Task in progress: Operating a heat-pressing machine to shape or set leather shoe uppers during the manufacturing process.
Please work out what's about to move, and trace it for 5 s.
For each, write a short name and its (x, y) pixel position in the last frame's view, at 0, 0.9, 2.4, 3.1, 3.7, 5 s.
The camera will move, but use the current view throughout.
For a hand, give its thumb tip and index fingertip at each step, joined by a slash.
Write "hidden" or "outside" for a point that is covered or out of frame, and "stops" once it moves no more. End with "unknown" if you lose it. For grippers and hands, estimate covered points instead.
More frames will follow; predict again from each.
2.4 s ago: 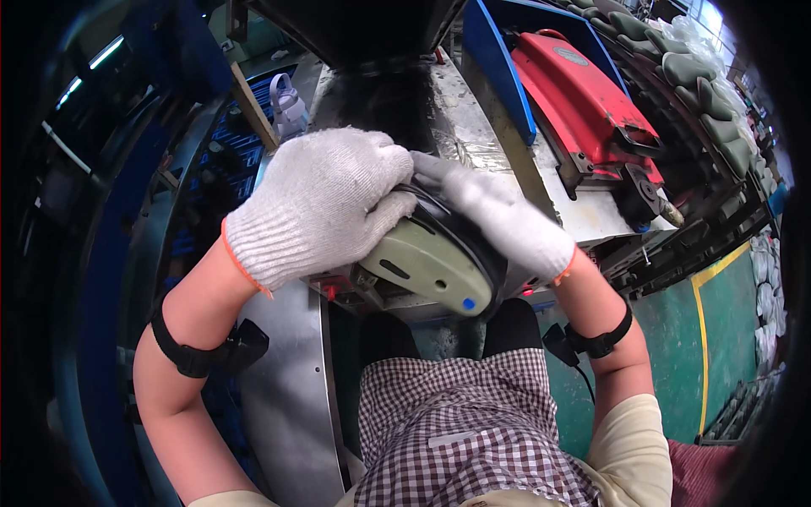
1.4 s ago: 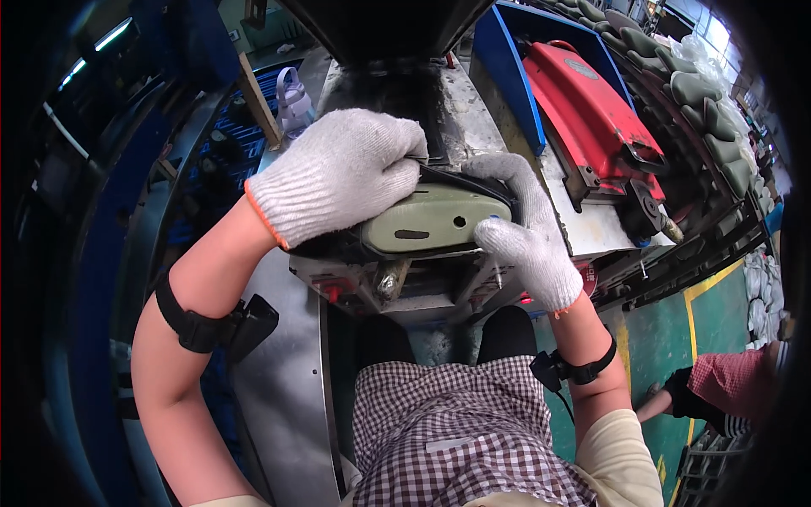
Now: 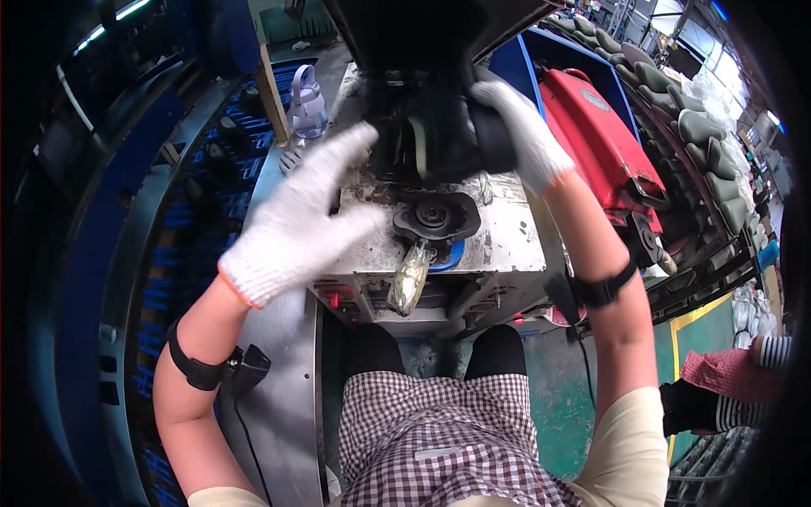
black leather shoe on green last: (444, 139) (413, 114) hidden hidden hidden hidden
black leather shoe on green last: hidden hidden hidden hidden (591, 152) (278, 329)
red press lid with black handle: (431, 28) (434, 17) (435, 111) (428, 119) stops
red press lid with black handle: (598, 137) (598, 137) (598, 137) (597, 141) (644, 85) (604, 68)
left hand: (362, 210)/(366, 137) outside (454, 158)/(432, 154) (605, 219)/(620, 199) (672, 72)/(665, 45) (287, 362)/(304, 333)
right hand: (478, 91)/(453, 81) (452, 120)/(460, 97) (574, 262)/(544, 243) (650, 285)/(651, 270) (601, 160)/(607, 156) (371, 376)/(346, 298)

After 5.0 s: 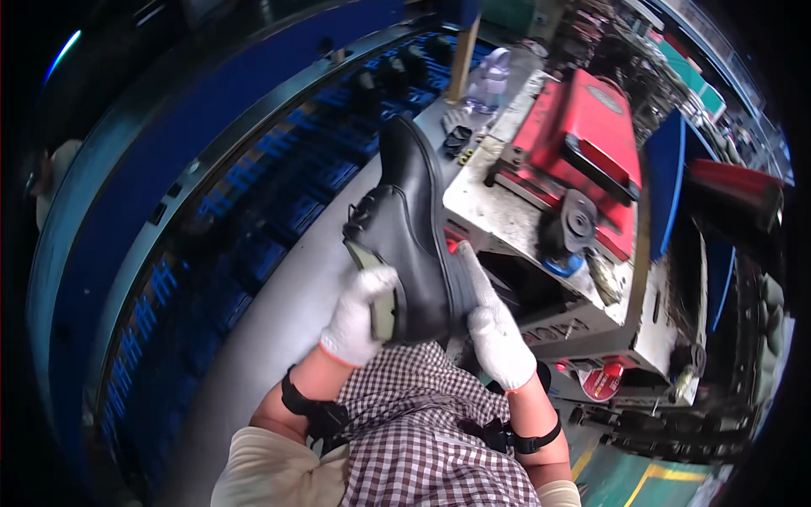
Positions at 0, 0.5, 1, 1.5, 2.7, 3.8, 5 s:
black leather shoe on green last: (408, 234) (296, 128) (305, 138) (305, 138) hidden hidden hidden
black leather shoe on green last: hidden (194, 240) (195, 240) (208, 243) (702, 273) (700, 278) hidden
red press lid with black handle: (735, 196) (735, 196) (735, 196) (735, 196) (735, 196) (736, 249) (706, 254)
metal locking lever with taped handle: (686, 370) (686, 370) (686, 370) (686, 370) (686, 370) (686, 370) (707, 356)
left hand: (387, 271)/(410, 257) (313, 139)/(306, 142) (215, 209)/(188, 213) (188, 225)/(196, 224) (750, 161)/(735, 134) (772, 257)/(778, 233) (682, 325)/(699, 307)
right hand: (474, 315)/(470, 247) (562, 337)/(556, 315) (544, 331)/(537, 314) (525, 336)/(518, 319) (718, 271)/(719, 257) (708, 320)/(715, 305) (675, 343)/(685, 329)

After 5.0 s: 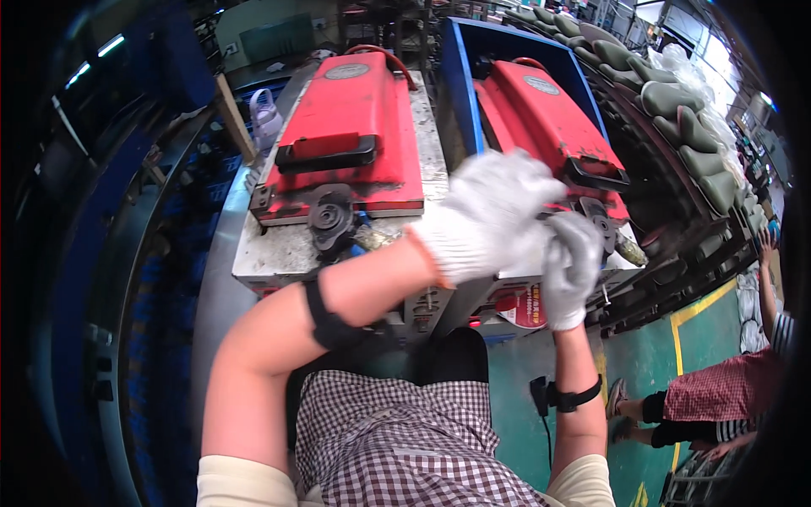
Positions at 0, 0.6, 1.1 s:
left hand: (539, 224)/(550, 191) (376, 174)/(352, 161) (369, 173)/(350, 166)
right hand: (556, 242)/(554, 223) (357, 239)/(360, 206) (354, 239)/(353, 207)

